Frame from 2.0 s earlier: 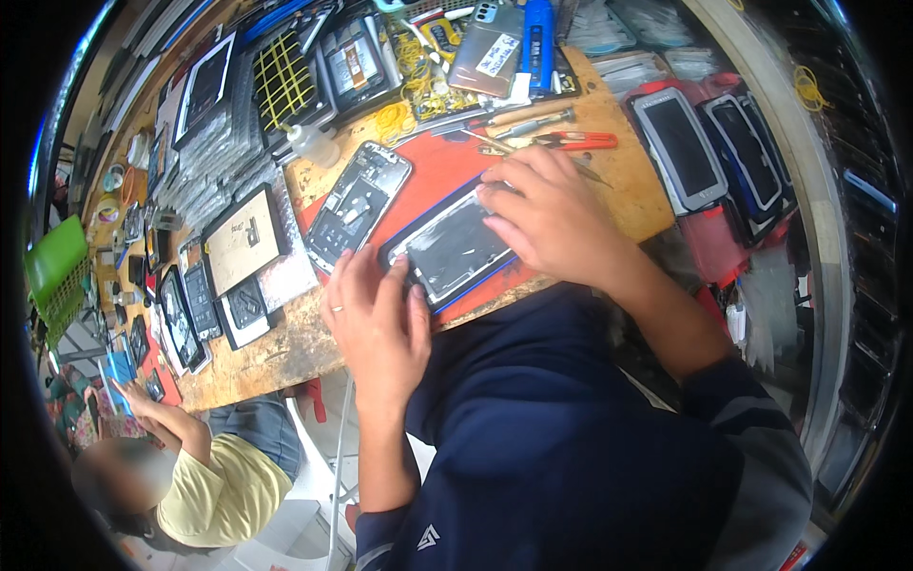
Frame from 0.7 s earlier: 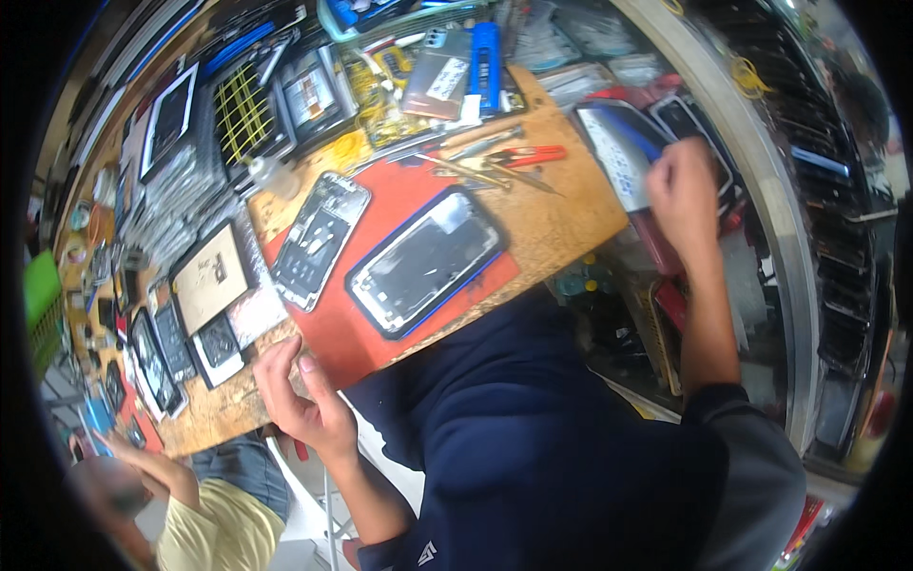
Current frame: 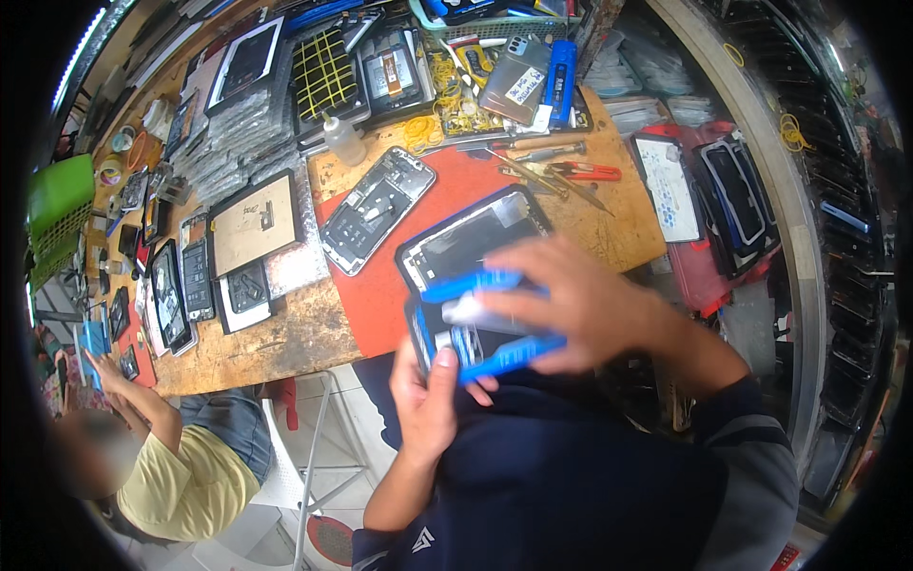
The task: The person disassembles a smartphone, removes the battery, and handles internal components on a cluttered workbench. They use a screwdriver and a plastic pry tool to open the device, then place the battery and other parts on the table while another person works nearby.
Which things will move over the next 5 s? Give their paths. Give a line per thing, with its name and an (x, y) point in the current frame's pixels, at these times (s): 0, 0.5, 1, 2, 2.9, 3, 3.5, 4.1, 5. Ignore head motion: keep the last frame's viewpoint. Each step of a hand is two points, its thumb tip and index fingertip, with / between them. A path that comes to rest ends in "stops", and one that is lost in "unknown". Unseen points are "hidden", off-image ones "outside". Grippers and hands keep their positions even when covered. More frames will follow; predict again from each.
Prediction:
blue screen box lid: (482, 327) (469, 265) (488, 255) hidden hidden hidden hidden hidden hidden
blue screen box lid: (464, 7) (464, 7) (464, 7) (464, 7) outside outside outside outside (532, 165)
black and blue box tray with phone screen: hidden hidden hidden hidden outside outside hidden hidden (415, 243)
left hand: (444, 347)/(447, 323) (434, 305)/(408, 263) (424, 291)/(390, 250) (396, 294)/(359, 288) (381, 302)/(365, 290) (385, 301)/(370, 288) (391, 294)/(383, 281) (397, 295)/(392, 283) (384, 292)/(385, 246)
right hand: (529, 361)/(479, 302) (501, 311)/(454, 247) (527, 297)/(503, 215) outside (459, 20)/(498, 9) (492, 8)/(526, 11) (449, 3)/outside (465, 42)/(498, 2) (600, 227)/(537, 181)

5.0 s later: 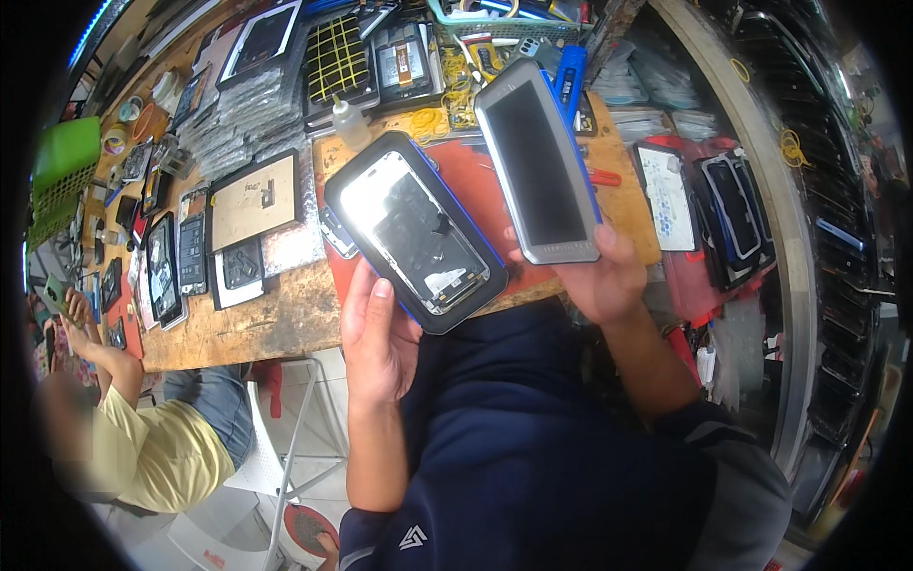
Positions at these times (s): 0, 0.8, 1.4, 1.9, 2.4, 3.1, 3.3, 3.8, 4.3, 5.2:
blue screen box lid: (535, 161) (415, 238) (429, 271) outside hidden hidden hidden hidden hidden hidden
opened smartphone chassis: (337, 233) (337, 233) (337, 233) (337, 233) (337, 233) (389, 182) (390, 185) (314, 249) outside outside
left hand: (379, 276)/(384, 232) (411, 281)/(399, 244) (334, 250)/(346, 223) (408, 290)/(403, 277) (405, 301)/(401, 289) (391, 224)/(356, 167) (395, 226)/(359, 156) (367, 267)/(300, 215) outside outside
right hand: (597, 227)/(538, 179) (446, 338)/(441, 252) (517, 274)/(500, 260) outside outside (538, 225)/(534, 215) (531, 230)/(526, 220) (473, 236)/(458, 232) (376, 292)/(364, 289) (358, 264)/(346, 262)

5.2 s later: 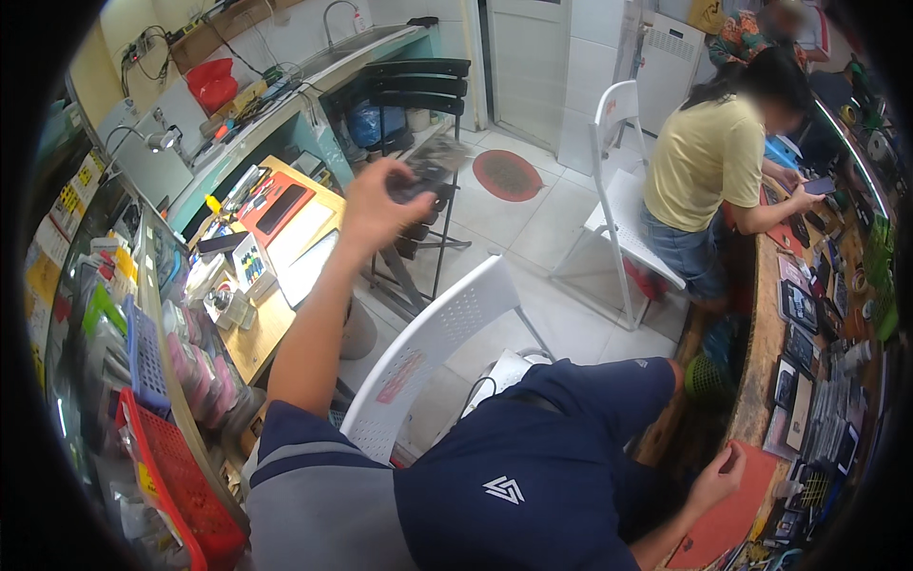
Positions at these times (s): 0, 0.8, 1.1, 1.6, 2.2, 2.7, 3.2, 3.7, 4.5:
opened smartphone chassis: (425, 168) (299, 222) hidden hidden hidden hidden (303, 233) (303, 233) hidden
tablet panel with tan backing: (799, 411) (799, 411) (799, 411) (799, 411) (799, 411) (807, 375) (527, 163) (271, 207) hidden
left hand: (426, 199)/(404, 177) (299, 236)/(276, 219) (301, 157)/(295, 138) (774, 344)/(780, 342) (774, 406)/(782, 400) (763, 389)/(770, 387) (514, 209)/(508, 201) (278, 219)/(275, 219) (376, 62)/(384, 42)
right hand: (728, 452)/(733, 444) (726, 450)/(731, 444) (711, 449)/(717, 444) (697, 437)/(704, 438) (691, 409)/(698, 420) (701, 444)/(708, 445) (718, 446)/(723, 443) (726, 443)/(732, 440) (704, 446)/(712, 443)

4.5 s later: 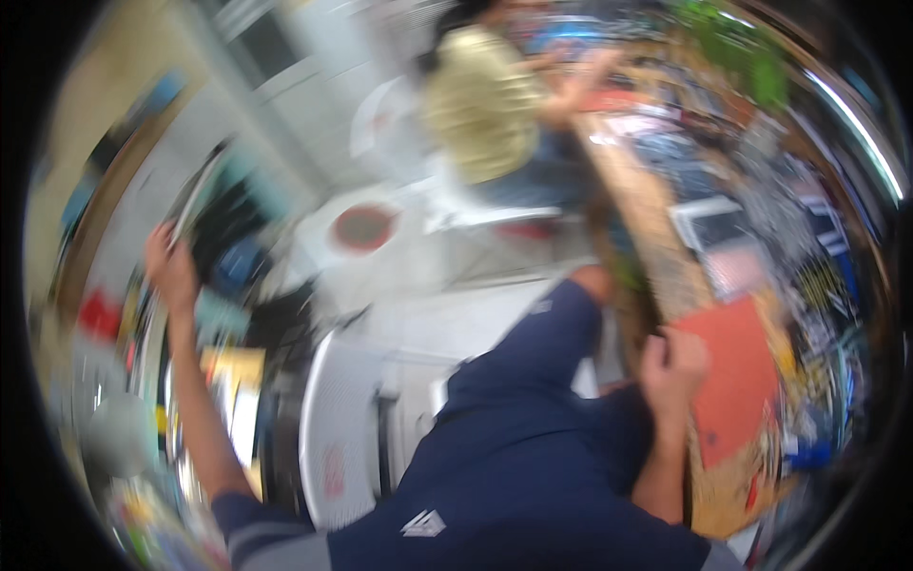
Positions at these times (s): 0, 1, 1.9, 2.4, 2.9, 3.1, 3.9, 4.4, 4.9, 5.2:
black phone battery: hidden hidden hidden hidden hidden hidden (766, 209) (714, 378) stops
left hand: (176, 240)/(171, 221) (677, 269)/(672, 270) (601, 48)/(608, 42) (605, 59)/(611, 52) (633, 63)/(637, 56) (660, 73)/(665, 69) (762, 231)/(772, 179) (704, 366)/(713, 359) stops
right hand: (658, 342)/(664, 333) (650, 330)/(658, 330) (647, 329)/(655, 324) (650, 345)/(657, 338) (658, 348)/(664, 342) (697, 399)/(705, 391) (707, 421)/(713, 418) (712, 404)/(712, 402) stops

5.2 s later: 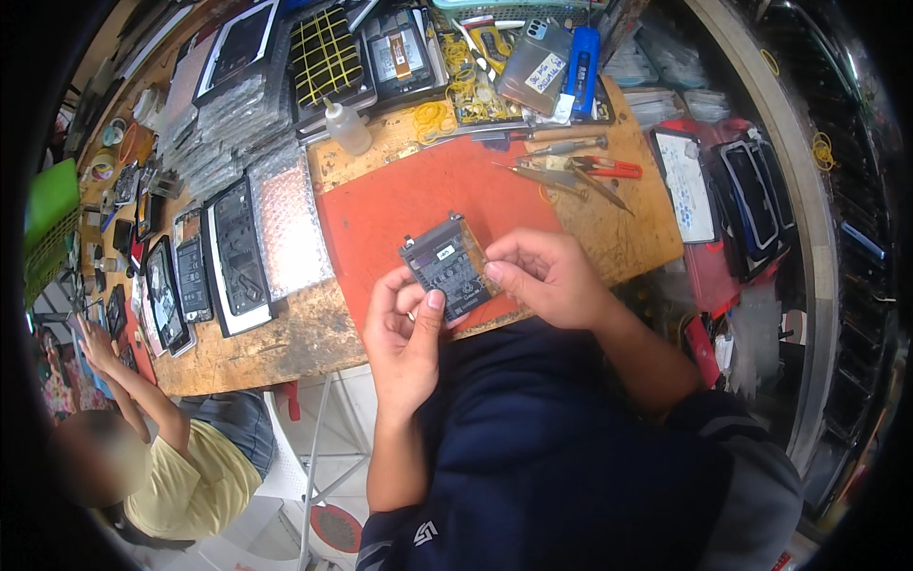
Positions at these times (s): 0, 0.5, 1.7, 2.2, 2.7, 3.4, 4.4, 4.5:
black phone battery: (449, 268) (447, 269) (447, 271) (446, 270) (452, 265) (458, 265) (383, 253) (380, 250)
left hand: (434, 291)/(420, 265) (434, 291)/(423, 264) (445, 290)/(425, 266) (444, 288)/(427, 269) (433, 282)/(427, 253) (463, 286)/(431, 262) (380, 271)/(344, 245) (382, 270)/(342, 242)
right hand: (489, 273)/(484, 268) (489, 273)/(483, 266) (485, 276)/(484, 268) (485, 277)/(483, 268) (491, 272)/(489, 266) (495, 272)/(495, 263) (479, 242)/(498, 217) (484, 238)/(504, 221)

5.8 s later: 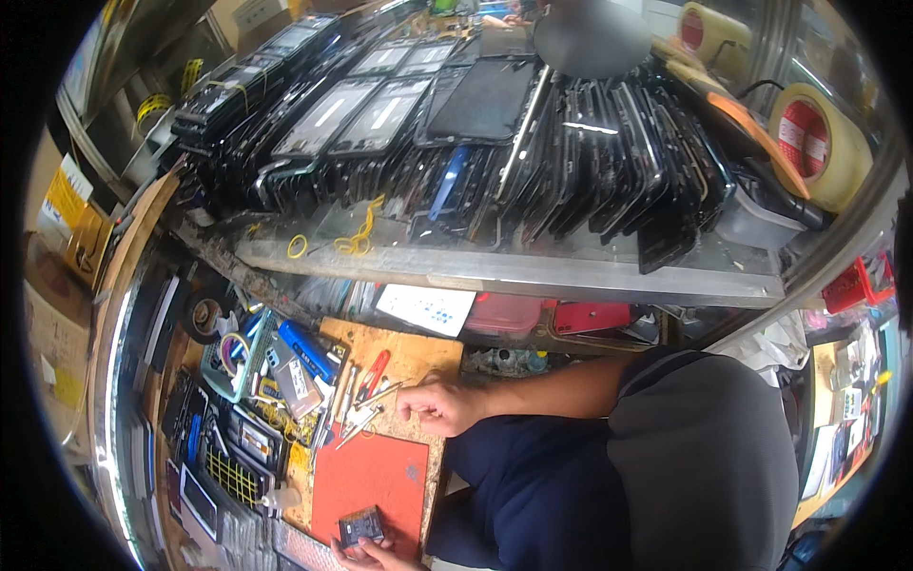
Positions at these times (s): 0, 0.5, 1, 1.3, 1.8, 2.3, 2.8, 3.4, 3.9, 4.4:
black phone battery: (362, 528) (353, 522) (363, 527) (374, 519) (363, 514) (365, 517) (371, 527) (360, 514) (381, 552) (368, 543)
left hand: (359, 540)/(333, 540) (358, 536)/(339, 535) (363, 544)/(345, 543) (371, 537)/(361, 527) (378, 528)/(365, 527) (375, 535)/(362, 530) (361, 544)/(348, 537) (374, 536)/(354, 530) (381, 545)/(368, 550) (373, 545)/(361, 537)
right hand: (422, 418)/(408, 417) (417, 419)/(392, 417) (420, 401)/(400, 397) (426, 390)/(407, 384) (439, 384)/(419, 375) (425, 397)/(410, 395) (420, 401)/(411, 403) (418, 397)/(410, 398) stops

